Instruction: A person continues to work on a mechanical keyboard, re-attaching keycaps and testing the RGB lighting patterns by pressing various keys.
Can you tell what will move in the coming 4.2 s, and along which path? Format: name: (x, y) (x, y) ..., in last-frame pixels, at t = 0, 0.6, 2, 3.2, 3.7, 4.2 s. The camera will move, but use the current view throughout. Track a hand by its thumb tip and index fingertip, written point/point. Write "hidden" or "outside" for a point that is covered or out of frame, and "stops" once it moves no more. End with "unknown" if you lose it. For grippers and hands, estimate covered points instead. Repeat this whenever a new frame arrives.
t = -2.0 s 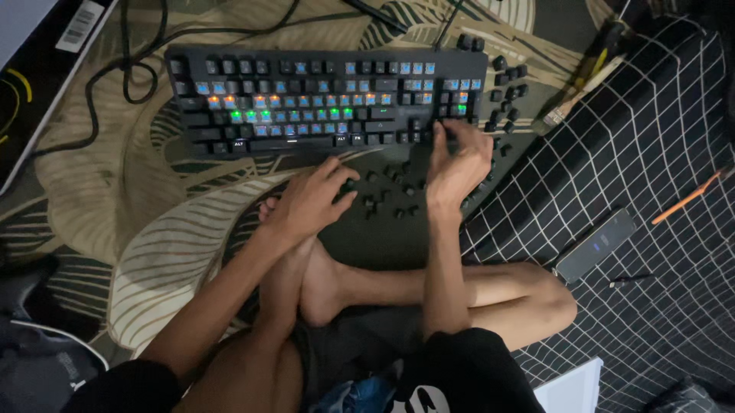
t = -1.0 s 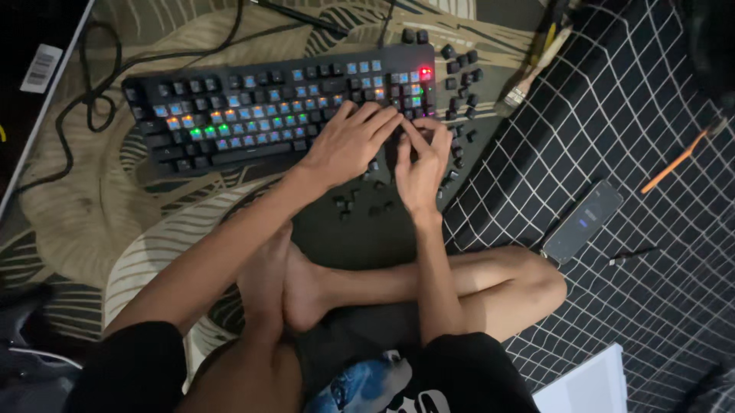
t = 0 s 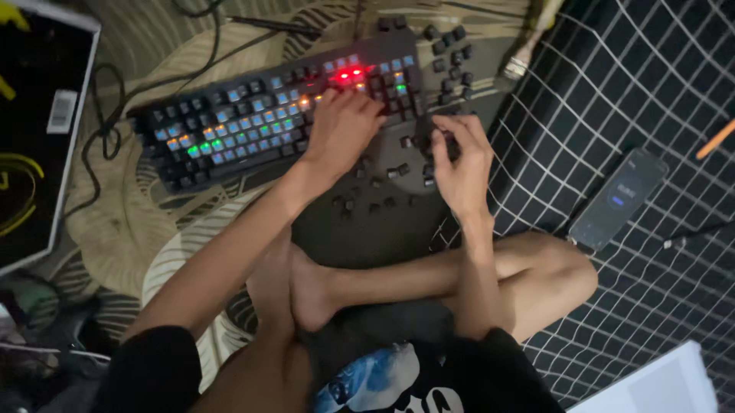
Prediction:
black keycap: hidden hidden (380, 140) (385, 144) (386, 145) (372, 124)
left hand: (388, 117)/(380, 108) (384, 117)/(378, 108) (392, 153)/(383, 129) (386, 152)/(389, 140) (382, 150)/(384, 144) (373, 131)/(375, 128)
right hand: (436, 131)/(434, 118) (420, 135)/(415, 124) (385, 157)/(383, 140) (391, 147)/(388, 135) (390, 148)/(388, 138) (425, 135)/(426, 117)

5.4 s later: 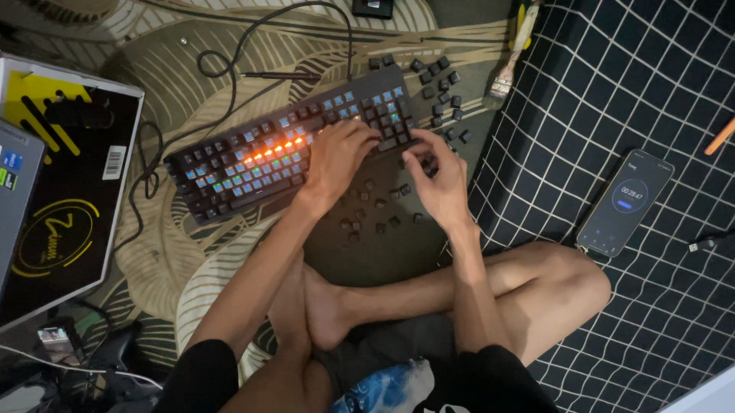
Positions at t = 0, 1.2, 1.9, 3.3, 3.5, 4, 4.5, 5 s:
left hand: (377, 142)/(379, 138) (375, 143)/(376, 138) (377, 140)/(380, 137) (359, 143)/(374, 121) (373, 146)/(379, 130) (388, 158)/(378, 132) (392, 168)/(376, 131) (402, 167)/(388, 135)
right hand: (407, 155)/(413, 133) (405, 154)/(410, 132) (405, 153)/(408, 133) (405, 157)/(409, 135) (405, 158)/(410, 136) (408, 159)/(411, 135) (436, 147)/(442, 127) (433, 151)/(439, 129)

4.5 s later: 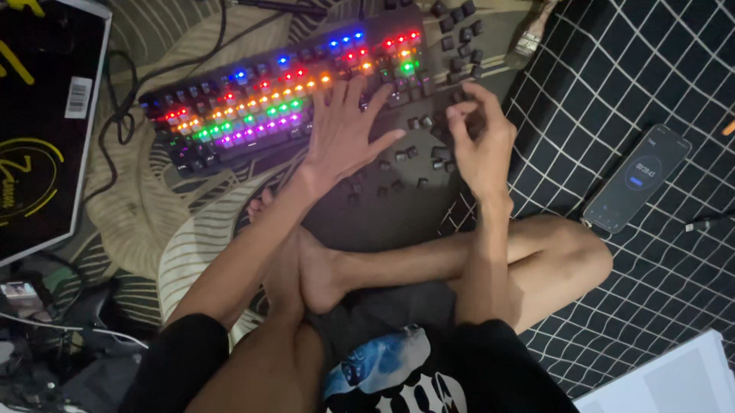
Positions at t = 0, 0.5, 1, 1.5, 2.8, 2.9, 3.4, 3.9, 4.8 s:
left hand: (402, 129)/(387, 86) (414, 128)/(401, 91) (403, 116)/(393, 73) (414, 112)/(407, 67) (354, 140)/(350, 105) (331, 143)/(332, 116) (318, 179)/(318, 156) (317, 178)/(318, 164) (339, 205)/(340, 186)
right hand: (454, 109)/(464, 86) (449, 112)/(459, 87) (448, 112)/(458, 87) (444, 115)/(455, 89) (460, 109)/(468, 92) (455, 111)/(460, 94) (404, 152)/(395, 144) (392, 158)/(382, 147) (418, 142)/(411, 130)

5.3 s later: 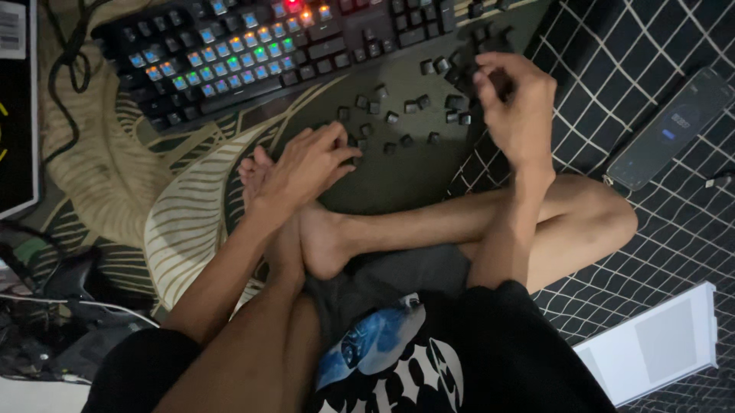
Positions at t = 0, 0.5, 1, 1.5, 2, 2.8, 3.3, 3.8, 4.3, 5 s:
left hand: (356, 165)/(360, 154) (355, 174)/(344, 160) (360, 171)/(348, 160) (431, 105)/(428, 105) (443, 86)/(456, 60) (442, 91)/(441, 78) (447, 103)/(440, 88) (342, 194)/(304, 226) (331, 173)/(306, 216) (377, 126)/(383, 100)
right hand: (481, 74)/(477, 59) (510, 69)/(503, 58) (553, 65)/(546, 57) (575, 59)/(565, 52) (577, 58)/(570, 47) (569, 57)/(564, 46) (568, 59)/(565, 48) (563, 58)/(558, 46) (487, 39)/(496, 27) (401, 137)/(413, 94)

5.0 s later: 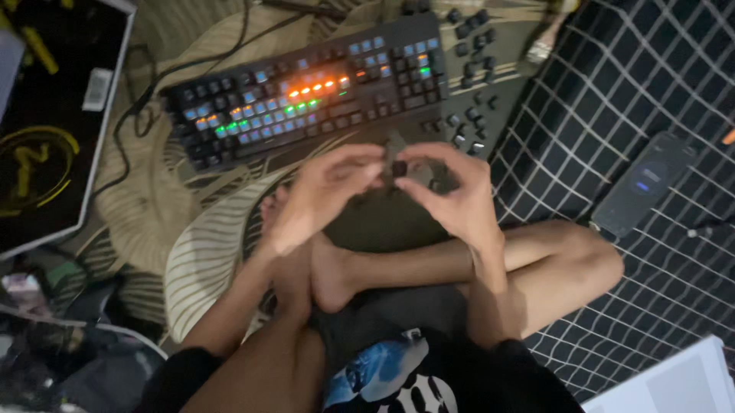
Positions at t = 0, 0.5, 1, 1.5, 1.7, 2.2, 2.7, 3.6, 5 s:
black keycap: (400, 169) (396, 193) (384, 181) (351, 183) (358, 182) (377, 188) (367, 232) (364, 240) (356, 178)
black keycap: hidden hidden hidden hidden hidden (471, 95) (396, 221) (391, 236) (402, 134)
left hand: (375, 172)/(382, 152) (386, 195)/(386, 181) (371, 187)/(365, 170) (352, 190)/(350, 166) (351, 190)/(354, 174) (383, 201)/(380, 176) (367, 239)/(373, 218) (361, 252)/(368, 226) (361, 189)/(359, 171)
right hand: (394, 180)/(404, 147) (395, 204)/(407, 169) (380, 194)/(394, 158) (474, 140)/(461, 119) (500, 103)/(490, 83) (468, 100)/(469, 84) (392, 236)/(402, 198) (388, 251)/(408, 208) (406, 141)/(403, 129)

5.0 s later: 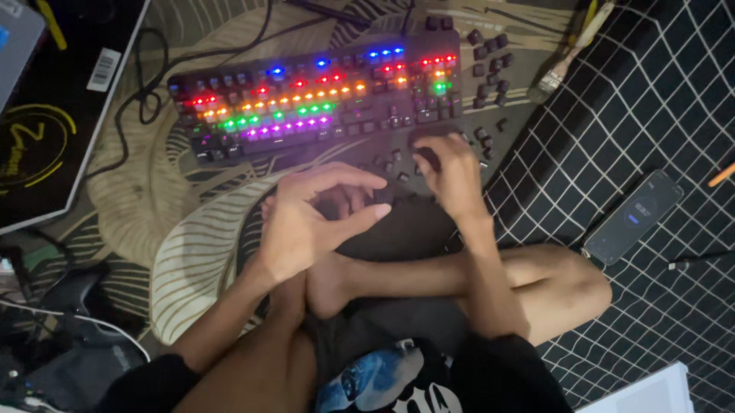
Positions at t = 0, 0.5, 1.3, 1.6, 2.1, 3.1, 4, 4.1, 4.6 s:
black keycap: (382, 196) (388, 167) (390, 160) (391, 161) (389, 164) (341, 167) (331, 171) (333, 172) (344, 188)
black keycap: hidden hidden (422, 150) (422, 148) (431, 141) (444, 88) stops
left hand: (385, 207)/(386, 189) (387, 181)/(386, 156) (391, 172)/(392, 147) (392, 174)/(393, 149) (393, 177)/(393, 152) (346, 180)/(344, 152) (335, 184)/(335, 157) (339, 186)/(336, 160) (349, 206)/(346, 178)
right hand: (419, 156)/(417, 144) (412, 153)/(411, 150) (418, 157)/(431, 131) (417, 155)/(420, 136) (431, 146)/(427, 130) (444, 99)/(443, 88) (448, 107)/(443, 97) (450, 121)/(443, 94) (446, 135)/(440, 87)

